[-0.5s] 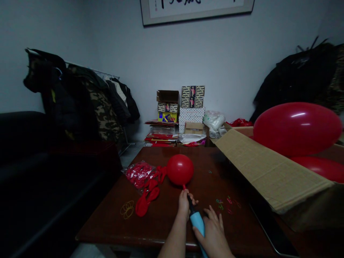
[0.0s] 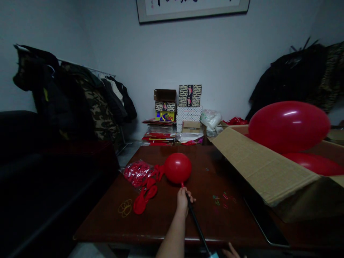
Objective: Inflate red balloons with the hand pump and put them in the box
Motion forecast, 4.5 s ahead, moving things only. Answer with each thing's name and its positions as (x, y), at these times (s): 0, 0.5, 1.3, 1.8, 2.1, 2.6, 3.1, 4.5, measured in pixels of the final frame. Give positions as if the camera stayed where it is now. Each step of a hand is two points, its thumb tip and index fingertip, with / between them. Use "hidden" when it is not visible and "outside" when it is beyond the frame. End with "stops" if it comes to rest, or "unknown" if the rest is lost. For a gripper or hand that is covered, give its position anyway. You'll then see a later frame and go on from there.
blue and black hand pump: (209, 250) (203, 235) (209, 250) (205, 238) (196, 221) (205, 244) (204, 243) (204, 238)

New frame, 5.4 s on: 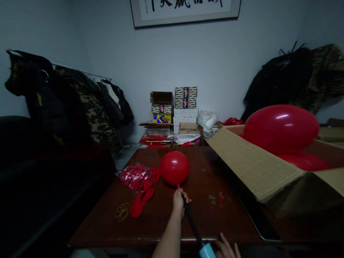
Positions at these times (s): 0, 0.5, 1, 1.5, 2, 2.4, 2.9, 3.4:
blue and black hand pump: (205, 249) (205, 243) (191, 220) (209, 257) (202, 240) (192, 220) (209, 256) (202, 240)

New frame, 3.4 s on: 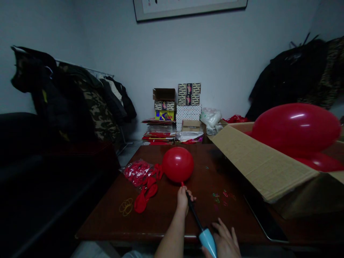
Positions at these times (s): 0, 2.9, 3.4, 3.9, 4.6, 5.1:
blue and black hand pump: (206, 238) (195, 213) (211, 243) (209, 238) (198, 225) (213, 253)
right hand: (204, 243)/(208, 235) (196, 216)/(199, 209) (211, 249)/(214, 242) unknown

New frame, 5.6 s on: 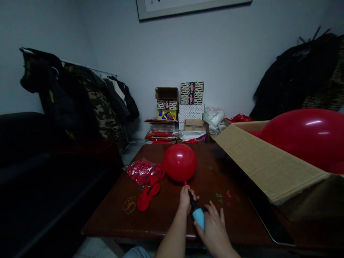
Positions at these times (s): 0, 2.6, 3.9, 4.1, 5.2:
blue and black hand pump: (199, 219) (208, 236) (220, 245) (212, 225) (220, 249)
right hand: (199, 222)/(202, 214) (205, 241)/(209, 232) unknown

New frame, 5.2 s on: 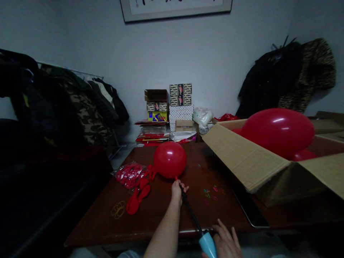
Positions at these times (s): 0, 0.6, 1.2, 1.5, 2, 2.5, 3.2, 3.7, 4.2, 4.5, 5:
small red balloon: (170, 160) (176, 160) (178, 162) (175, 162) (173, 161) (171, 162) (170, 162) (172, 162) stops
blue and black hand pump: (206, 241) (193, 209) (205, 236) (208, 237) (191, 211) (200, 227) (202, 232) (190, 213) (207, 241) (208, 243) (189, 215)
left hand: (178, 177)/(179, 182) (183, 177)/(183, 182) (184, 180)/(186, 186) (183, 180)/(185, 186) (181, 181)/(182, 185) (180, 180)/(182, 185) (178, 180)/(180, 186) (179, 181)/(181, 186) (181, 183)/(182, 188) stops
right hand: (206, 252)/(212, 240) (190, 209)/(196, 204) (203, 243)/(209, 232) (205, 244)/(210, 233) (191, 211)/(195, 205) (199, 233)/(205, 224) (201, 240)/(206, 230) (188, 214)/(193, 207) (206, 252)/(212, 240) (207, 252)/(212, 240) (188, 216)/(192, 210)

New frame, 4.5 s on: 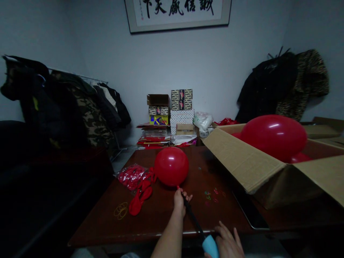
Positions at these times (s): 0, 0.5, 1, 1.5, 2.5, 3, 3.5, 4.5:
blue and black hand pump: (209, 243) (190, 216) (202, 238) (206, 244) (208, 251) (203, 240) (192, 219) (210, 250)
right hand: (209, 252)/(213, 241) (189, 217)/(193, 211) (202, 245)/(204, 235) (206, 248)/(209, 240) (212, 253)/(212, 250) (202, 244)/(205, 235) (190, 220)/(194, 212) unknown

